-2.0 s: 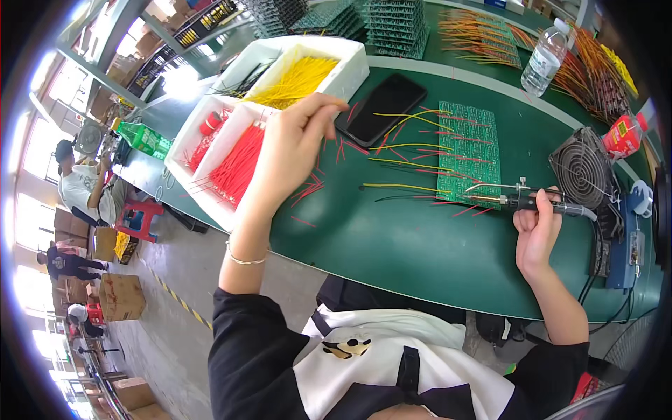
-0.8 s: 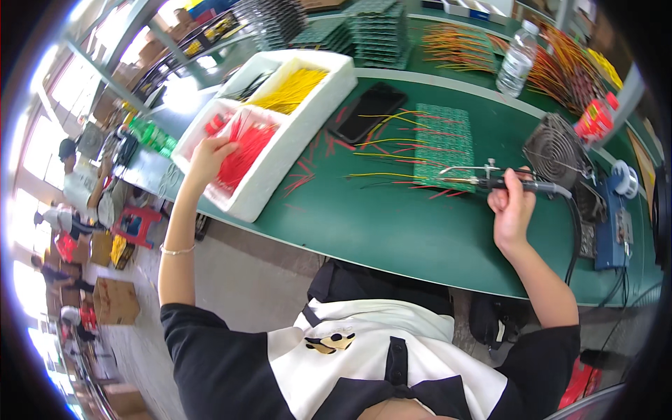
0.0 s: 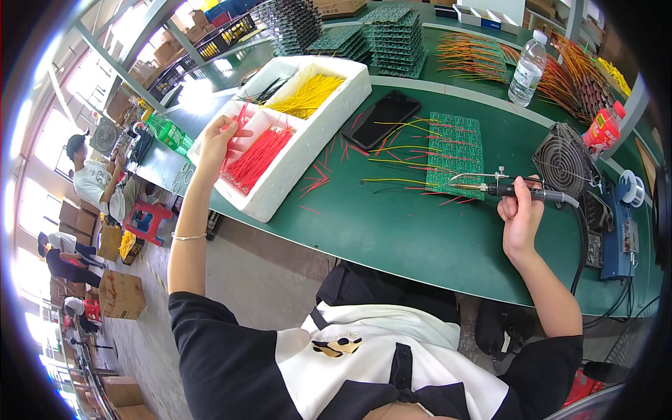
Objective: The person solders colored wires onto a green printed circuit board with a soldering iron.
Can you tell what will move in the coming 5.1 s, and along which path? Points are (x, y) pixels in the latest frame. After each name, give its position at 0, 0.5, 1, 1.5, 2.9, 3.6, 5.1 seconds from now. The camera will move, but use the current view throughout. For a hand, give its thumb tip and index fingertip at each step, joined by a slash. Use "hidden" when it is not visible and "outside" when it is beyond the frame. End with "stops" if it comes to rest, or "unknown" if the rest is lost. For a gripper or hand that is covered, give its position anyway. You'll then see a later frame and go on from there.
soldering iron with black handle: (511, 190) (522, 188) (568, 163) (654, 244) (639, 261) (626, 231) (543, 158)
small bunch of red wires: (238, 120) (292, 74) (447, 103) (461, 123) (515, 184) (469, 135) (460, 120)
left hand: (235, 120)/(237, 129) (293, 78)/(289, 83) (443, 110)/(435, 110) (456, 138)/(450, 125) (502, 192)/(503, 173) (461, 148)/(457, 140) (446, 123)/(445, 125)
right hand: (520, 178)/(522, 189) (524, 175)/(525, 183) (552, 154)/(555, 155) (653, 233)/(650, 235) (507, 265)/(538, 232) (635, 230)/(626, 241) (542, 155)/(535, 157)

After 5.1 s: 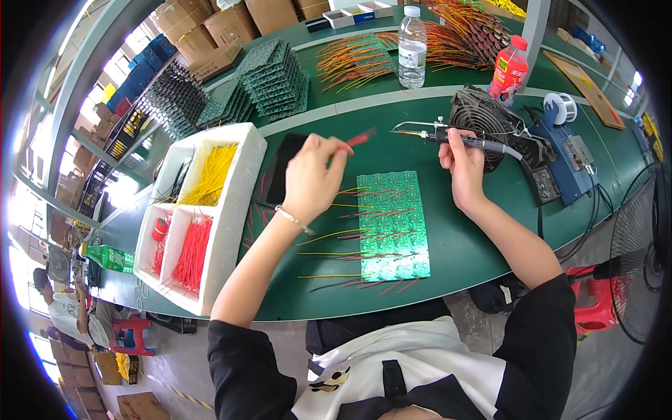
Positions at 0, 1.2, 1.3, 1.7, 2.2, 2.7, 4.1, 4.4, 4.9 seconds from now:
soldering iron with black handle: (454, 139) (435, 159) (433, 161) (441, 158) (444, 156) (435, 166) (424, 181) (426, 180) (431, 175)
small bunch of red wires: (355, 142) (322, 177) (322, 175) (307, 170) (312, 172) (325, 184) (330, 188) stops
left hand: (342, 153)/(342, 154) (332, 188)/(330, 192) (331, 187)/(327, 186) (322, 183)/(319, 183) (325, 185)/(322, 184) (336, 201)/(337, 198) (338, 200)/(340, 197) stops
right hand: (452, 132)/(447, 136) (445, 151)/(443, 156) (442, 152)/(439, 158) (451, 149)/(448, 155) (459, 146)/(449, 150) (445, 160)/(443, 161) (434, 170)/(444, 177) (436, 172)/(445, 177) (442, 161)/(447, 175)

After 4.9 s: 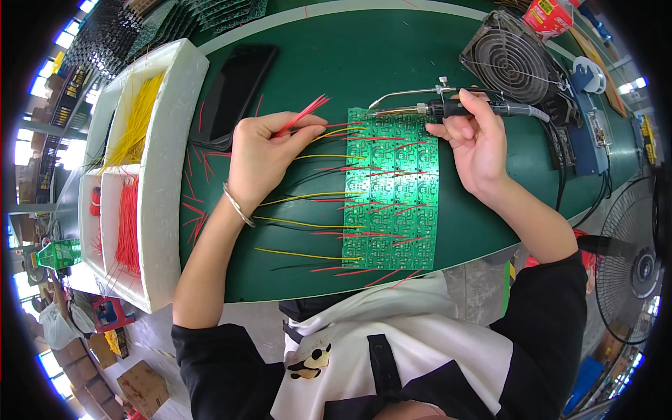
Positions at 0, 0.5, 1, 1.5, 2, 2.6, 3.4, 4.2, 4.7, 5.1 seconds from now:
soldering iron with black handle: (454, 108) (443, 95) (463, 114) (459, 113) (459, 112) (461, 110) (451, 107) (463, 109) (459, 114) (453, 115)
small bunch of red wires: (302, 114) (294, 114) (293, 113) (291, 104) (226, 76) (294, 120) (312, 117) (313, 130) (317, 130) (323, 131)
left hand: (312, 131)/(314, 125) (304, 133)/(306, 127) (303, 130)/(305, 129) (295, 117)/(304, 120) (247, 90)/(261, 93) (297, 125)/(298, 123) (314, 129)/(316, 124) (308, 137)/(312, 134) (313, 138)/(317, 134) (315, 137)/(322, 131)
right hand: (465, 91)/(469, 111) (452, 81)/(458, 100) (469, 96)/(471, 111) (468, 93)/(473, 111) (468, 96)/(474, 113) (472, 92)/(476, 115) (464, 91)/(460, 107) (474, 93)/(477, 112) (469, 96)/(473, 116) (462, 99)/(469, 113)

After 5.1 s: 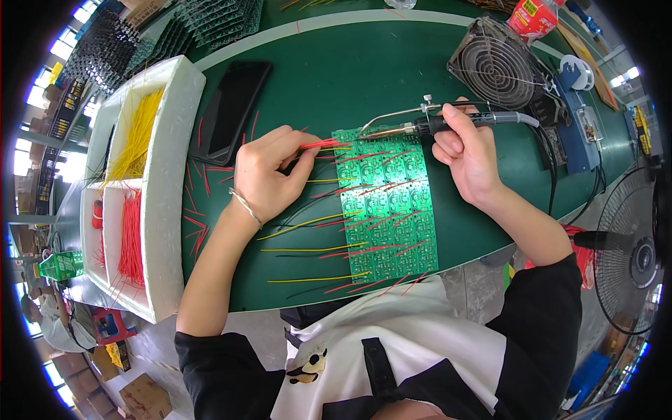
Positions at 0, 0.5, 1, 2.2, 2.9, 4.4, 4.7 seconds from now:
soldering iron with black handle: (441, 124) (438, 127) (439, 127) (433, 137) (410, 102) (431, 127) (428, 128)
green circuit board with attached wires: (386, 204) (386, 204) (386, 204) (388, 205) (373, 180) stops
small bunch of red wires: (317, 145) (317, 144) (317, 145) (210, 106) (284, 106) (290, 157) (291, 158)
left hand: (310, 151)/(316, 144) (310, 148)/(315, 142) (310, 148)/(316, 142) (217, 110)/(209, 110) (278, 130)/(272, 124) (296, 158)/(290, 161) (298, 163)/(293, 164)
right hand: (449, 108)/(456, 120) (446, 110)/(454, 122) (446, 110)/(455, 124) (445, 118)/(446, 136) (415, 86)/(415, 97) (438, 109)/(444, 122) (434, 111)/(442, 124)

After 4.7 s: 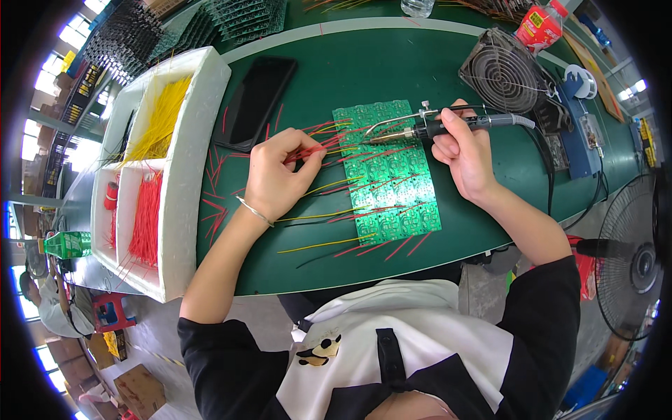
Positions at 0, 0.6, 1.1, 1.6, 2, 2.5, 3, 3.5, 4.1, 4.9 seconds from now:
soldering iron with black handle: (440, 127) (437, 128) (441, 128) (438, 129) (438, 130) (442, 128) (445, 127) (435, 148) (425, 141) (449, 118)
green circuit board with attached wires: (388, 172) (388, 172) (388, 172) (388, 172) (388, 172) (388, 172) (388, 172) (388, 172) (376, 166) (380, 150)
small bunch of red wires: (312, 149) (312, 151) (312, 151) (313, 151) (312, 153) (313, 153) (312, 151) (267, 117) (311, 162) (307, 141)
left hand: (318, 154)/(314, 154) (317, 156)/(311, 156) (318, 154)/(311, 155) (316, 155)/(313, 155) (315, 157)/(314, 157) (316, 157)/(314, 157) (312, 151)/(312, 147) (270, 131)/(271, 132) (314, 165)/(307, 165) (313, 154)/(315, 151)
right hand: (446, 112)/(453, 125) (442, 115)/(452, 125) (448, 113)/(454, 124) (444, 116)/(453, 127) (445, 114)/(452, 126) (449, 111)/(457, 125) (453, 111)/(453, 122) (444, 129)/(451, 142) (441, 131)/(429, 137) (469, 109)/(449, 112)

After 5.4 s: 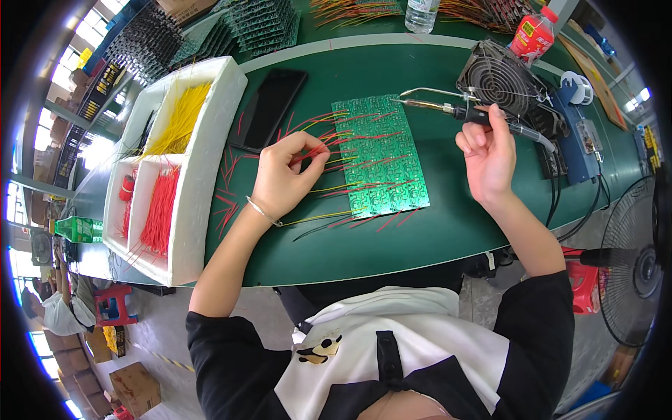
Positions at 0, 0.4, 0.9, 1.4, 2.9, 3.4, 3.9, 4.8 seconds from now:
soldering iron with black handle: (478, 117) (444, 126) (442, 134) (439, 137) (431, 140) (432, 139) (431, 139) (439, 137)
small bunch of red wires: (315, 151) (319, 155) (315, 157) (313, 155) (314, 156) (314, 157) (314, 157) (285, 147)
left hand: (323, 157)/(320, 154) (324, 159)/(321, 158) (323, 160)/(319, 161) (321, 158)/(318, 158) (323, 158)/(321, 159) (321, 158)/(320, 158) (323, 159)/(318, 159) (297, 144)/(296, 140)
right hand: (492, 106)/(483, 120) (458, 119)/(449, 121) (457, 122)/(444, 128) (457, 122)/(442, 130) (441, 127)/(438, 133) (444, 127)/(439, 134) (442, 129)/(438, 132) (453, 121)/(445, 135)

